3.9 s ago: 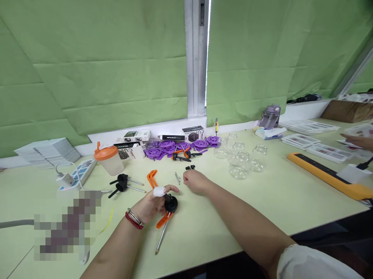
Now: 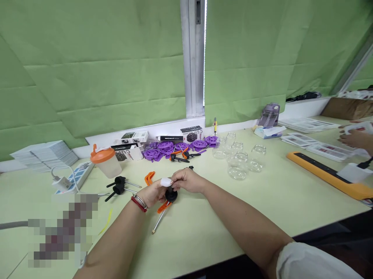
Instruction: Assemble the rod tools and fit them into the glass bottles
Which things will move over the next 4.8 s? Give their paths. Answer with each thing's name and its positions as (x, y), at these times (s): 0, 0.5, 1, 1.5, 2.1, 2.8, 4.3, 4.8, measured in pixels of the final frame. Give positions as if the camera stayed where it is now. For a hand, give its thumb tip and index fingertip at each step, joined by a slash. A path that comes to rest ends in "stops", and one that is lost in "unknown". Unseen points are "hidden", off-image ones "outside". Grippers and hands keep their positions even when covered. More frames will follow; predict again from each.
right hand: (171, 188)/(170, 187) (172, 189)/(168, 187) (172, 189)/(169, 188) (172, 188)/(168, 187) (174, 189)/(169, 189) (173, 191)/(170, 188) (175, 196)/(176, 188) (174, 193)/(176, 189)

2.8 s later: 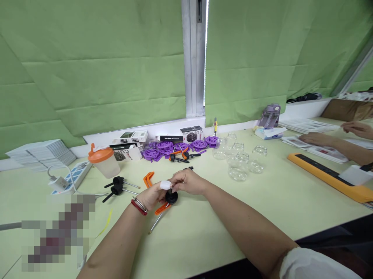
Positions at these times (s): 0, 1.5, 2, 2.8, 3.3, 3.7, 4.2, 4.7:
black-capped rod tool with orange lever: (171, 197) (170, 196) (171, 196) (170, 196) (170, 196) (168, 194) (163, 178) (162, 167)
left hand: (171, 184)/(171, 191) (170, 184)/(172, 189) (170, 184)/(173, 189) (170, 183)/(170, 190) (169, 181)/(176, 187) (165, 178)/(170, 190) (154, 175)/(169, 170) (178, 196)/(162, 162)
right hand: (172, 192)/(169, 190) (174, 197)/(175, 189) (173, 195)/(175, 190) (173, 194)/(174, 190) (171, 194)/(173, 186) (169, 193)/(171, 184) (171, 181)/(170, 193) (168, 186)/(173, 195)

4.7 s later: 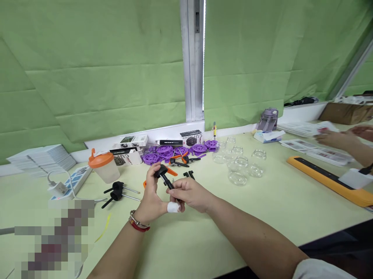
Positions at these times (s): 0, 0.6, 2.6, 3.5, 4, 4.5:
black-capped rod tool with orange lever: (162, 172) (157, 184) (160, 167) stops
black-capped rod tool: (116, 195) (116, 195) (113, 192) (130, 179) (150, 180) (152, 180)
orange bent lever: (149, 181) (149, 181) (149, 181) (175, 172) (181, 168) (181, 168)
left hand: (178, 201)/(162, 167) (159, 174)/(160, 181) (121, 194)/(121, 189) (138, 181)/(133, 173) (161, 180)/(155, 177) (163, 181)/(157, 177)
right hand: (167, 191)/(173, 200) (175, 188)/(174, 191) (154, 193)/(154, 192) (180, 180)/(179, 178) (185, 177)/(183, 175) (185, 177)/(183, 176)

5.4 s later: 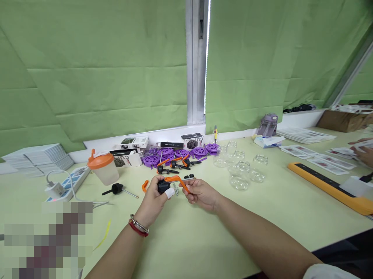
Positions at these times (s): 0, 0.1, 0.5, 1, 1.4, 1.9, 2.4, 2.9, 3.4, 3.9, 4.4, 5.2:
black-capped rod tool: (163, 186) (164, 186) (166, 187) (169, 189) (167, 188) (156, 184) (156, 184) (156, 185) (155, 184) (168, 191) (176, 198) (176, 198)
orange bent lever: (178, 179) (178, 180) (175, 182) (176, 184) (174, 183) (164, 178) (164, 177) (163, 179) (163, 178) (175, 186) (184, 194) (183, 191)
small metal pin: hidden hidden hidden hidden hidden hidden hidden hidden hidden (194, 168) (179, 184) hidden
left hand: (174, 189)/(167, 180) (175, 189)/(167, 180) (176, 190)/(170, 181) (167, 183)/(172, 177) (164, 180)/(170, 178) (154, 176)/(158, 173) (154, 177)/(159, 174) (154, 177)/(159, 174) (154, 177)/(158, 174) (166, 181)/(172, 180) (174, 188)/(182, 185) (174, 189)/(181, 188)
right hand: (184, 187)/(180, 186) (184, 187)/(180, 186) (183, 188)/(178, 187) (182, 188)/(180, 191) (182, 184)/(178, 189) (177, 199)/(179, 201) (175, 201)/(176, 203) (172, 204)/(174, 204) (172, 200)/(171, 200) (199, 166)/(198, 166) (184, 178)/(183, 178) (175, 189)/(171, 190)

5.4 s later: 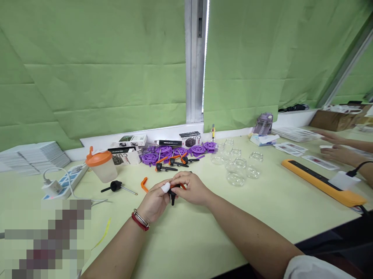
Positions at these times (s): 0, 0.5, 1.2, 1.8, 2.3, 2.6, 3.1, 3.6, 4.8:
black-capped rod tool: (173, 191) (172, 187) (169, 183) (166, 189) (166, 188) (165, 187) (154, 184) stops
orange bent lever: (182, 186) (170, 183) (171, 174) (172, 179) (171, 177) (169, 179) (158, 173) stops
black plastic nozzle piece: (191, 176) (191, 176) (191, 176) (191, 176) (191, 176) (191, 176) (191, 174) (190, 172) (176, 188)
left hand: (172, 183)/(178, 180) (169, 182)/(173, 176) (165, 185)/(168, 174) (163, 190)/(169, 183) (174, 182)/(171, 186) (173, 180)/(170, 188) (161, 174)/(158, 181) (160, 173)/(157, 180) (163, 175)/(160, 181)
right hand: (173, 190)/(169, 188) (174, 192)/(170, 183) (172, 188)/(175, 190) (173, 193)/(172, 198) (174, 193)/(169, 199) (171, 195)/(166, 200) (192, 176)/(194, 174) (193, 175)/(191, 175) (178, 183)/(178, 192)

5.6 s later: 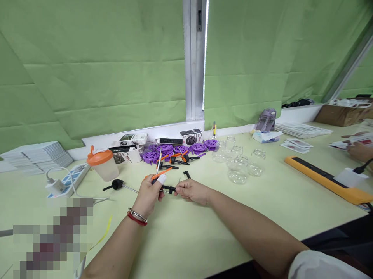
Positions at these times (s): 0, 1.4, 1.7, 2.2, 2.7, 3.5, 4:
black-capped rod tool: (157, 184) (159, 183) (159, 183) (162, 183) (159, 177) (163, 171) (166, 172)
orange bent lever: (161, 173) (163, 173) (163, 174) (167, 174) (168, 169) (170, 170) (172, 176)
left hand: (166, 175)/(162, 180) (169, 191)/(164, 182) (169, 190)/(165, 182) (169, 189)/(166, 181) (162, 177)/(160, 168) (180, 198)/(166, 164) (181, 200)/(168, 164)

